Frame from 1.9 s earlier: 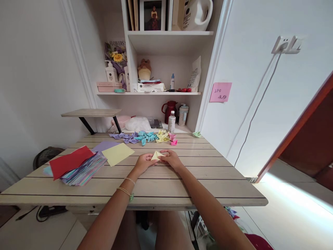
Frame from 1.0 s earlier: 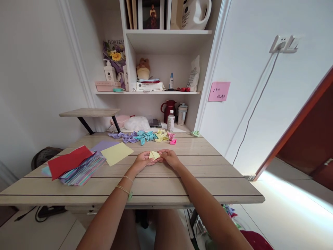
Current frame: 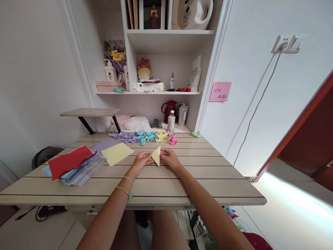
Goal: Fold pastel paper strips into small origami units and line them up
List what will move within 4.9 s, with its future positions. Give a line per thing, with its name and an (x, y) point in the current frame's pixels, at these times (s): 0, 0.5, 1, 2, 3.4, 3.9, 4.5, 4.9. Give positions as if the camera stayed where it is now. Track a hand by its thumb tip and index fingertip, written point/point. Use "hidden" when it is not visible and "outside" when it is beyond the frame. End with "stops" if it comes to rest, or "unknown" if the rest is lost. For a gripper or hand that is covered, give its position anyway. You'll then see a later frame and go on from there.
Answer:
right hand: (159, 157)/(158, 151) (158, 158)/(155, 158) (159, 154)/(157, 151) (158, 157)/(159, 158) (160, 152)/(161, 154) (160, 152)/(161, 152) (158, 157)/(158, 156) (158, 155)/(158, 157)

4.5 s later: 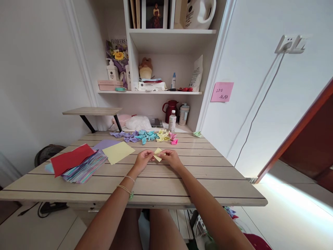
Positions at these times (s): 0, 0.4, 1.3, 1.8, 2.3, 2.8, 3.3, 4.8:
left hand: (155, 154)/(154, 155) (155, 156)/(154, 155) (157, 158)/(157, 157) (157, 158)/(156, 156) (157, 158)/(156, 159) (158, 158)/(158, 160) (157, 157)/(158, 160) (154, 154)/(154, 152)

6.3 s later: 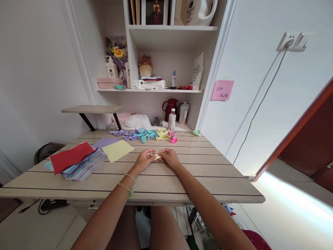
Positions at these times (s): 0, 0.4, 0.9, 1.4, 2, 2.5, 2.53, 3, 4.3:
right hand: (157, 154)/(159, 155) (157, 155)/(158, 155) (159, 153)/(157, 155) (159, 153)/(157, 148) (159, 154)/(156, 150) (158, 155)/(155, 153) stops

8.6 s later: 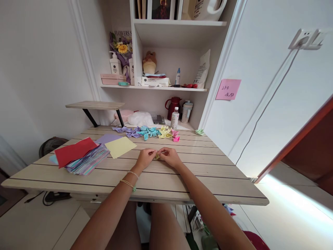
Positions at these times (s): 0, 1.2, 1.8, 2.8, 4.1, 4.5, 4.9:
folded pale yellow origami paper: (158, 155) (158, 154) (160, 150) stops
left hand: (157, 153)/(158, 154) (157, 150)/(158, 148) stops

